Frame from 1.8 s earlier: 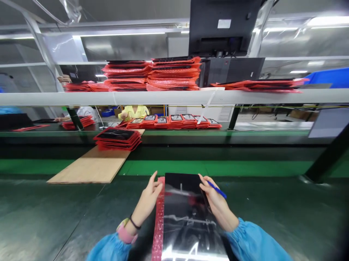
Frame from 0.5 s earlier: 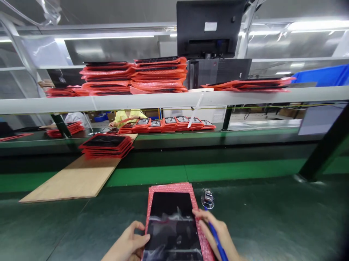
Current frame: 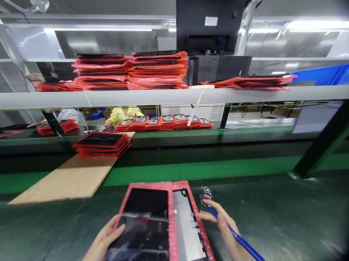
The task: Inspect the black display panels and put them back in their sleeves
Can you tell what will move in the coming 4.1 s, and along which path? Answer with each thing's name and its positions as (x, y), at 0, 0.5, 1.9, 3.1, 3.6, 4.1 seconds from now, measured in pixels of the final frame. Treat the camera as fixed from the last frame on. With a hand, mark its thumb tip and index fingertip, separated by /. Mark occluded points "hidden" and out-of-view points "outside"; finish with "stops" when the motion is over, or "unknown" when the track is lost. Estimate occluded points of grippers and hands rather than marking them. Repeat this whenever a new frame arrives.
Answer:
blue pen: (234, 233) (216, 254) (245, 228) hidden (239, 208) (213, 213)
black display panel: (143, 226) (108, 230) (105, 207) stops
pink bubble-wrap sleeve: (146, 222) (110, 226) (107, 202) stops
black display panel: (187, 225) (187, 225) (175, 218) (177, 182) (188, 183) (161, 173)
left hand: (126, 221)/(128, 215) (97, 222)/(93, 216) (164, 209)/(157, 191) (181, 218)/(189, 222) (143, 173)/(142, 175) (120, 172)/(123, 170)
right hand: (215, 210)/(201, 205) (190, 249)/(203, 260) (219, 210)/(212, 207) unknown

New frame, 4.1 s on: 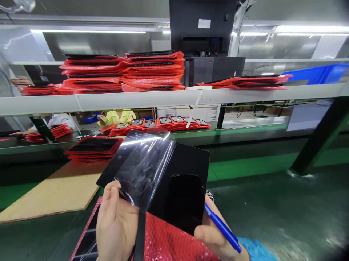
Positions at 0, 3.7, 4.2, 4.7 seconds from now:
blue pen: (221, 226) (237, 200) (226, 194) (229, 192)
black display panel: (161, 181) (184, 210) stops
right hand: (197, 235)/(186, 188) (212, 187)/(221, 181) (204, 183)/(212, 174) (205, 181)/(211, 173)

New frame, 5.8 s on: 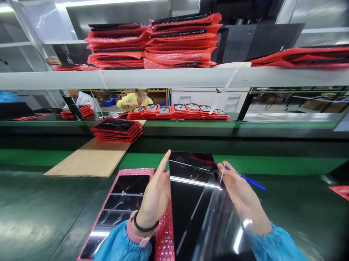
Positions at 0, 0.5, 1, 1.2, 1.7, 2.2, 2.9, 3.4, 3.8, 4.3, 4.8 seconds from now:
blue pen: (248, 182) (244, 183) (240, 192) (242, 224) (229, 237) (230, 237) (234, 239) (229, 232) (231, 231) (237, 227) (283, 232)
black display panel: (201, 207) (188, 218) (189, 222) (187, 219) (185, 220) (189, 223) (118, 217) (120, 220) (124, 219) stops
red bubble-wrap sleeve: (165, 236) (165, 236) (165, 236) (165, 236) (165, 236) (199, 231) (123, 220) (131, 228) stops
black display panel: hidden hidden hidden hidden hidden hidden (190, 220) (190, 220) (190, 220) (194, 218) (186, 199)
left hand: (163, 162)/(170, 151) (175, 192)/(163, 171) (169, 194)/(154, 175) (162, 207)/(157, 196) (164, 217)/(164, 206) (174, 210)/(173, 196) (113, 201)/(114, 188) (139, 203)/(137, 193) (164, 219)/(165, 207) (190, 210)/(188, 197) (173, 180)/(168, 166)

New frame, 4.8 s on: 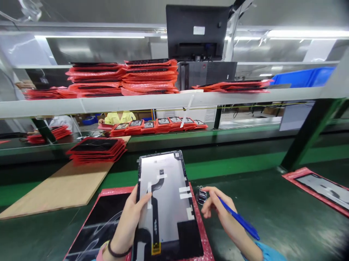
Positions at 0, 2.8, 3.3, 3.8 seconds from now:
blue pen: (236, 215) (190, 223) (209, 219) (214, 219)
black display panel: (165, 207) (161, 184) (148, 189) (145, 190)
left hand: (151, 189)/(148, 178) (121, 174)/(125, 169) unknown
right hand: (209, 188)/(200, 191) (174, 202)/(168, 189) (179, 232)/(170, 203) (186, 224)/(178, 205)

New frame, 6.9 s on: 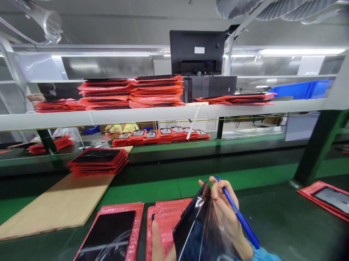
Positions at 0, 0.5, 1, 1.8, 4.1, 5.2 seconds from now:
blue pen: (238, 213) (237, 211) (240, 200) (249, 202) (226, 211) outside
black display panel: (199, 228) (196, 229) (190, 226) (197, 229) outside hidden
right hand: (215, 194)/(218, 189) (213, 192)/(217, 187) (216, 187)/(220, 182) (220, 189)/(226, 184) (211, 201)/(211, 200) outside/(209, 254)

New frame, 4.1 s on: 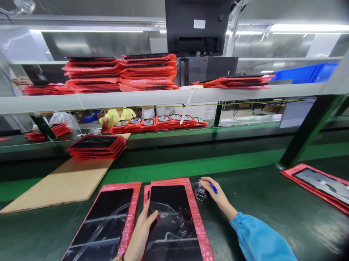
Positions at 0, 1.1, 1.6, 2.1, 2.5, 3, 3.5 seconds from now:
blue pen: (213, 188) (215, 236) (214, 236) (205, 235) (204, 236) (218, 224) (234, 212)
black display panel: (172, 222) hidden (96, 233) (101, 225) stops
red bubble-wrap sleeve: (176, 217) hidden (103, 230) (104, 227) stops
black display panel: hidden (168, 226) (168, 226) (168, 226) (168, 226) (169, 221) (163, 200)
right hand: (201, 180)/(202, 179) (201, 225)/(195, 219) (203, 218)/(195, 217) (184, 233)/(193, 241) (183, 233)/(194, 241) (192, 214)/(195, 224) (204, 187)/(195, 188)

